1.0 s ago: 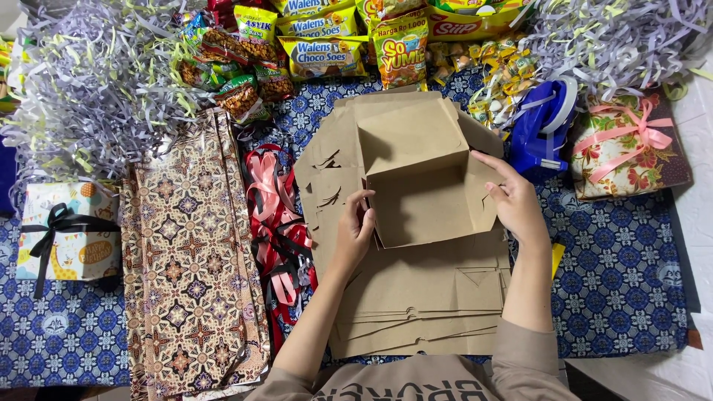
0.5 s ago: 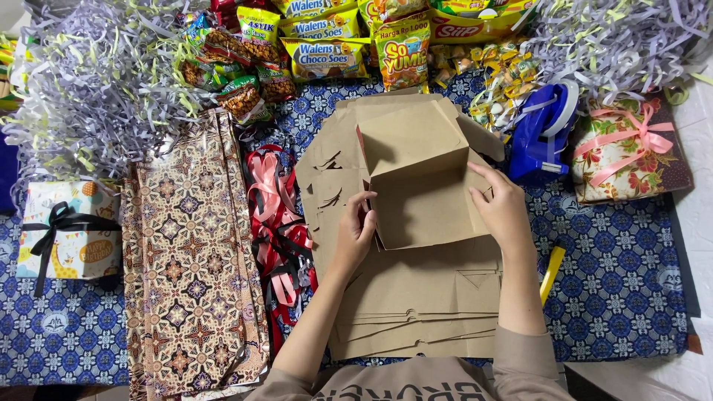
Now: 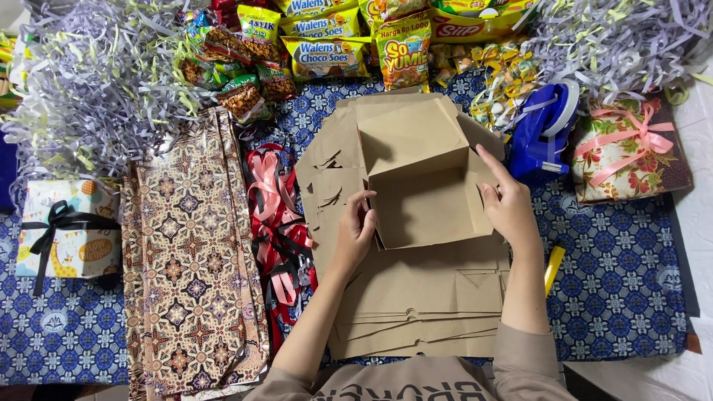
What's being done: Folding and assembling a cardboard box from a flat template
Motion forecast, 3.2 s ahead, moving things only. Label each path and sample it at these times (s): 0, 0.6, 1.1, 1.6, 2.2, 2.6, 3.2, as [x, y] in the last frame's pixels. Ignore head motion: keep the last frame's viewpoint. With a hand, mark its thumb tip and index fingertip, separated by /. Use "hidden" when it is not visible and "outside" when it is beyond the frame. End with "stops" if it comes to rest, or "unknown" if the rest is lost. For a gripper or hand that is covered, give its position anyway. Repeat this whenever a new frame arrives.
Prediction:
left hand: [372, 212]/[374, 195] [372, 212]/[373, 195] [372, 213]/[374, 194] [360, 205]/[355, 182] [357, 206]/[365, 172] [355, 202]/[356, 168] [355, 203]/[357, 149]
right hand: [488, 187]/[477, 143] [482, 193]/[474, 160] [482, 178]/[481, 171] [469, 184]/[466, 172] [464, 194]/[456, 152] [465, 192]/[467, 158] [468, 190]/[464, 157]

